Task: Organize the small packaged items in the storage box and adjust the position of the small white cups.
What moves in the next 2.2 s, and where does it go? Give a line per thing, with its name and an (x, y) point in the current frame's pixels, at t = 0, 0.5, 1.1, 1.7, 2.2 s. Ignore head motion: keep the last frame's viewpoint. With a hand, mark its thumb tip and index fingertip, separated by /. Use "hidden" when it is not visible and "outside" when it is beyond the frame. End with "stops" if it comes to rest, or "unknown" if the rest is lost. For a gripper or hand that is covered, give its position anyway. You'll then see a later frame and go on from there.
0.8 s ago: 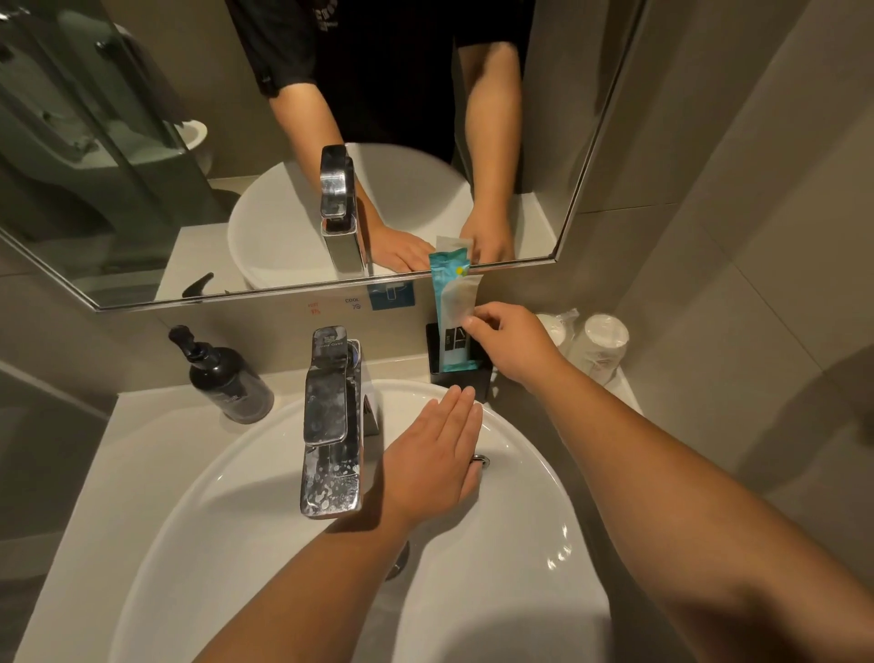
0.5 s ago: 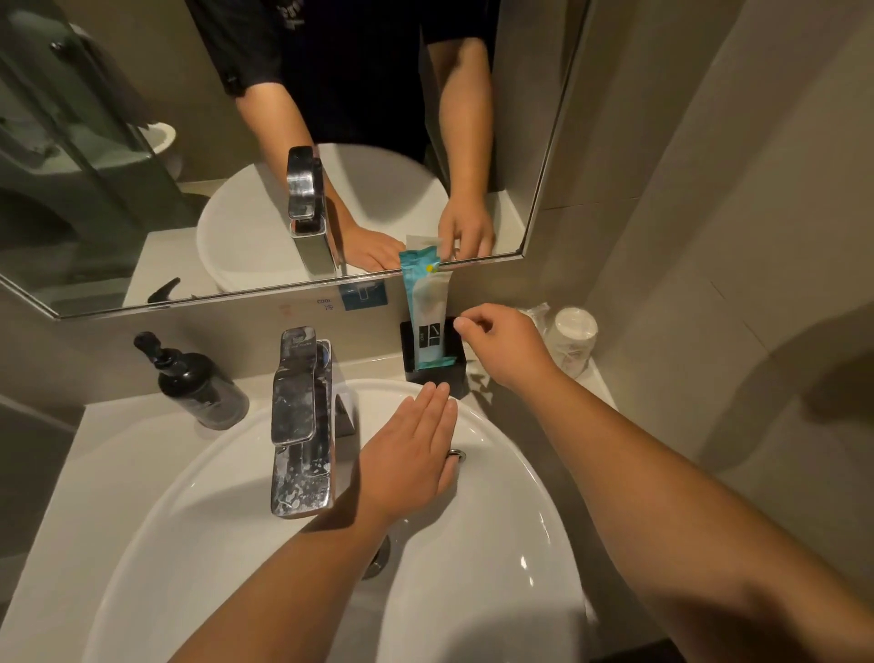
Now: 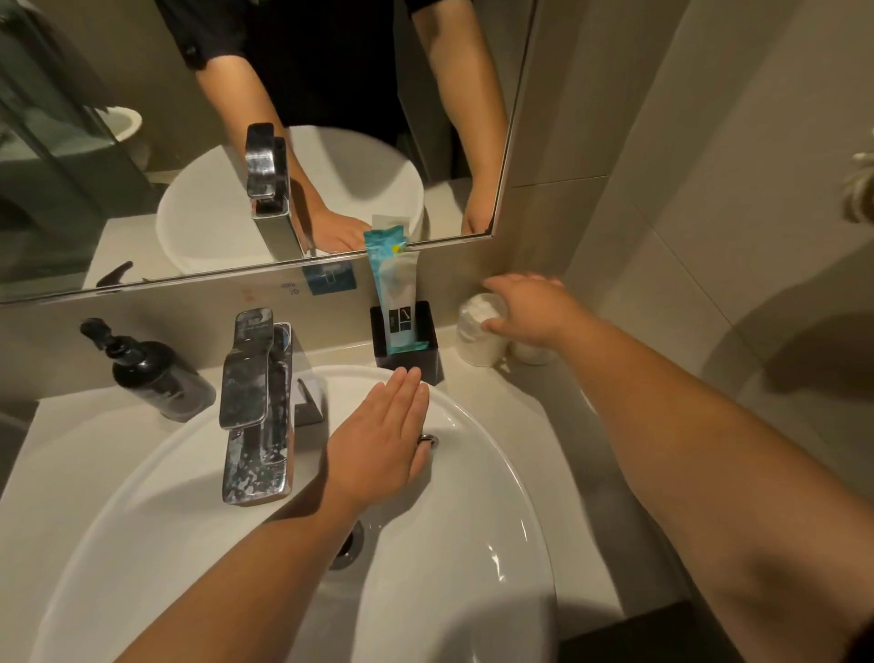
small white wrapped cup: (533, 347) (533, 347) (541, 333) stops
right hand: (483, 322)/(485, 279) (485, 329)/(471, 299) (534, 313)/(549, 306) (542, 315)/(548, 308) (546, 319)/(550, 311)

